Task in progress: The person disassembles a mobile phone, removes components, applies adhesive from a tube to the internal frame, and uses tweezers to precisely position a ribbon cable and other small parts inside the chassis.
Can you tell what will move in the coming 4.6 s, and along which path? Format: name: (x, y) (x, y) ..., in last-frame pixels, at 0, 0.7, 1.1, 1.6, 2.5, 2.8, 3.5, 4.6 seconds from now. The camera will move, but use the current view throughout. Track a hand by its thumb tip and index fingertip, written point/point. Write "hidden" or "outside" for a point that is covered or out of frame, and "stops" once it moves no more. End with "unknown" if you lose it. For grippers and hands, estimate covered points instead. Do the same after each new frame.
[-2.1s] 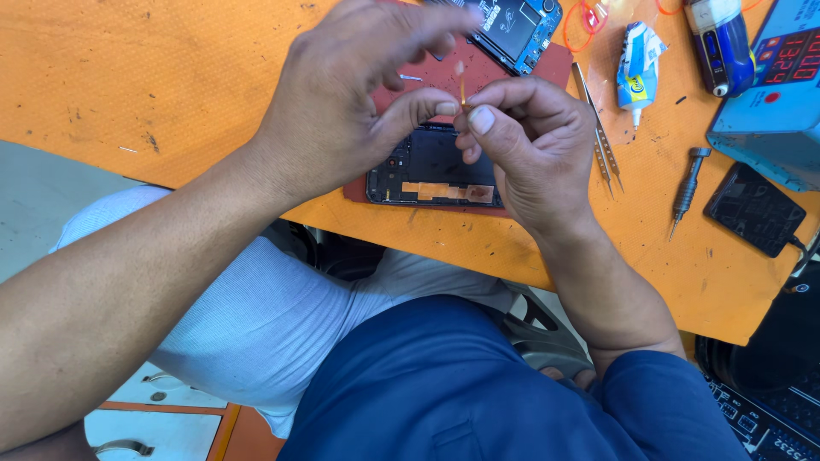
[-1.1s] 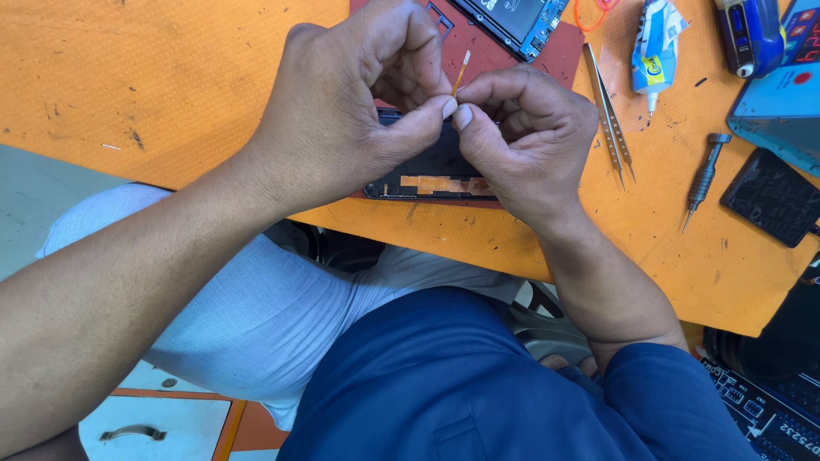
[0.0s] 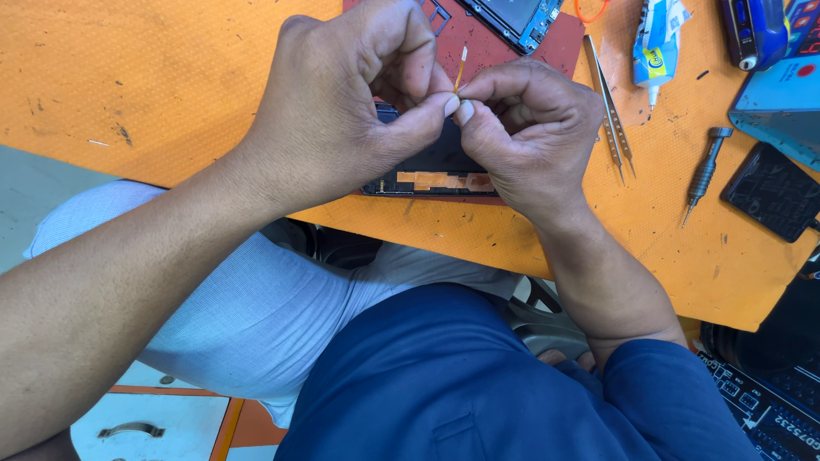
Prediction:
orange ribbon cable: (460, 74) (459, 78) (437, 68) (429, 85) (449, 70) stops
black phone chassis with copper foil: (443, 155) (443, 155) (443, 155) (443, 155) (443, 155) (434, 146) (462, 131) (463, 130)
blue and white glue tube: (656, 46) (656, 46) (656, 46) (656, 46) (656, 46) (656, 46) (649, 47) (613, 66)
left hand: (449, 93)/(402, 81) (451, 96)/(402, 81) (427, 81)/(386, 66) (427, 92)/(393, 64) (370, 108)/(374, 94) (384, 92)/(376, 93) (385, 86)/(400, 96) (378, 94)/(394, 103)
right hand: (460, 103)/(470, 94) (461, 103)/(470, 101) (455, 99)/(475, 70) (431, 103)/(443, 96) (485, 65)/(486, 53) (490, 88)/(490, 78) (669, 53)/(677, 41) (596, 82)/(614, 50)

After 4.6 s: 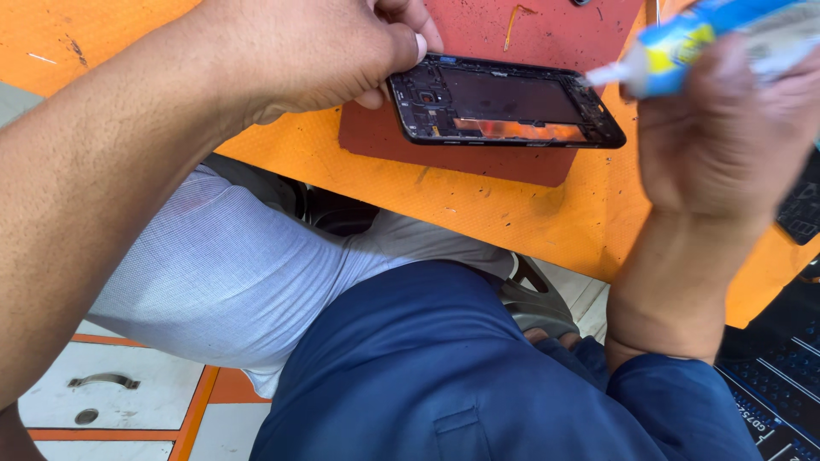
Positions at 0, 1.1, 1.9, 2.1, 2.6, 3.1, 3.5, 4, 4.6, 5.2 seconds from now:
orange ribbon cable: (512, 20) (512, 20) (512, 20) (512, 20) (512, 20) (512, 20) (512, 20) (495, 36) (428, 89) (447, 83)
black phone chassis with copper foil: (504, 102) (492, 116) (495, 117) (493, 116) (497, 117) (490, 123) (473, 120) (462, 124) (452, 127) (451, 128)
blue and white glue tube: (711, 41) (532, 88) (529, 94) (528, 93) (554, 93) (798, 23) (693, 53) stops
left hand: (415, 51)/(431, 64) (421, 56)/(436, 72) (420, 60)/(437, 74) (421, 58)/(437, 72) (423, 66)/(438, 77) (426, 55)/(430, 52) (410, 55)/(411, 47) (418, 63)/(408, 43) (356, 164)/(377, 107) (327, 179)/(342, 124)
right hand: (689, 58)/(712, 20) (544, 96)/(533, 58) (550, 101)/(533, 66) (544, 104)/(530, 67) (568, 101)/(574, 70) (779, 62)/(780, 52) (597, 50)/(585, 38) (536, 24)/(538, 31) (475, 80)/(476, 78) (503, 75)/(497, 70)

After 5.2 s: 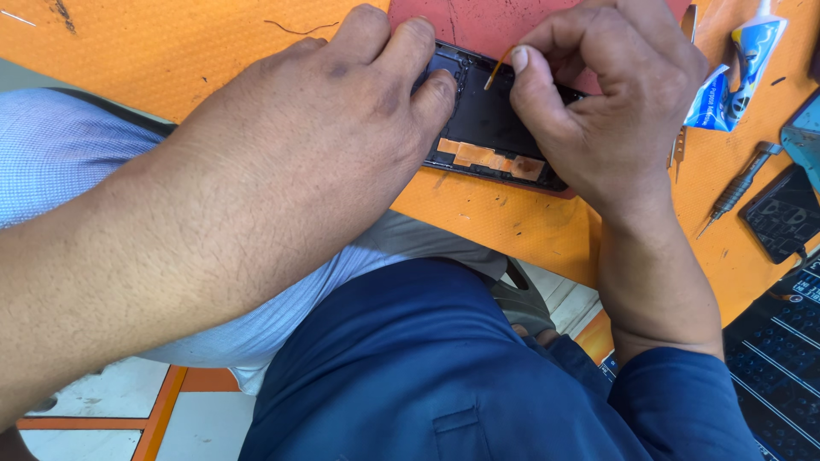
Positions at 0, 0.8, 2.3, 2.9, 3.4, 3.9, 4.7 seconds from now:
orange ribbon cable: (497, 68) (497, 87) (466, 75) (464, 71) (459, 74) (456, 91) (456, 91)
black phone chassis with copper foil: (487, 118) (481, 114) (478, 117) (475, 114) (471, 118) (490, 120) (510, 124)
left hand: (349, 161)/(371, 101) (365, 154)/(402, 95) (356, 155)/(400, 86) (364, 168)/(434, 75) (356, 183)/(375, 133) (348, 180)/(367, 137) (373, 163)/(440, 83)
right hand: (543, 66)/(541, 60) (528, 85)/(528, 85) (506, 80)/(505, 72) (502, 83)/(502, 68) (498, 113)/(478, 95) (592, 104)/(591, 98) (723, 142)/(724, 129)

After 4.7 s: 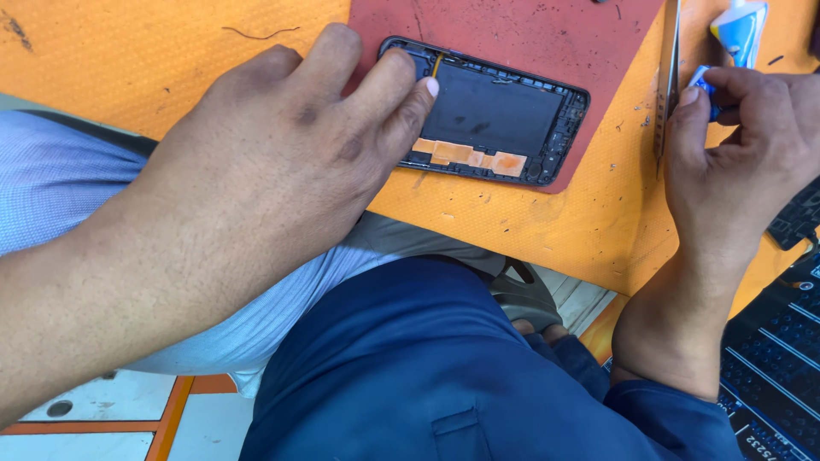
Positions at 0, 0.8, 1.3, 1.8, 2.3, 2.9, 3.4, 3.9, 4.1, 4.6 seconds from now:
black phone chassis with copper foil: (480, 111) (477, 108) (448, 118) (446, 118) (444, 121) (443, 121) (447, 121) (449, 120) (451, 119) (466, 126)
metal tweezers: (669, 83) (748, 122) (601, 117) (589, 126) (592, 129) (622, 105) (603, 116) (602, 125) (602, 123) (702, 36)
left hand: (339, 162)/(402, 72) (411, 89)/(396, 33) (423, 68)/(396, 43) (423, 79)/(393, 49) (422, 78)/(391, 53) (415, 64)/(387, 47) (407, 66)/(392, 50) (402, 63)/(387, 53) (395, 59)/(386, 44) (418, 67)/(395, 56)
right hand: (714, 117)/(714, 103) (698, 127)/(720, 107) (518, 103)/(556, 95) (509, 112)/(554, 92) (513, 111)/(556, 94) (542, 90)/(587, 80) (533, 95)/(582, 81) (537, 100)/(587, 89) (533, 98)/(581, 84) (657, 75)/(678, 85)

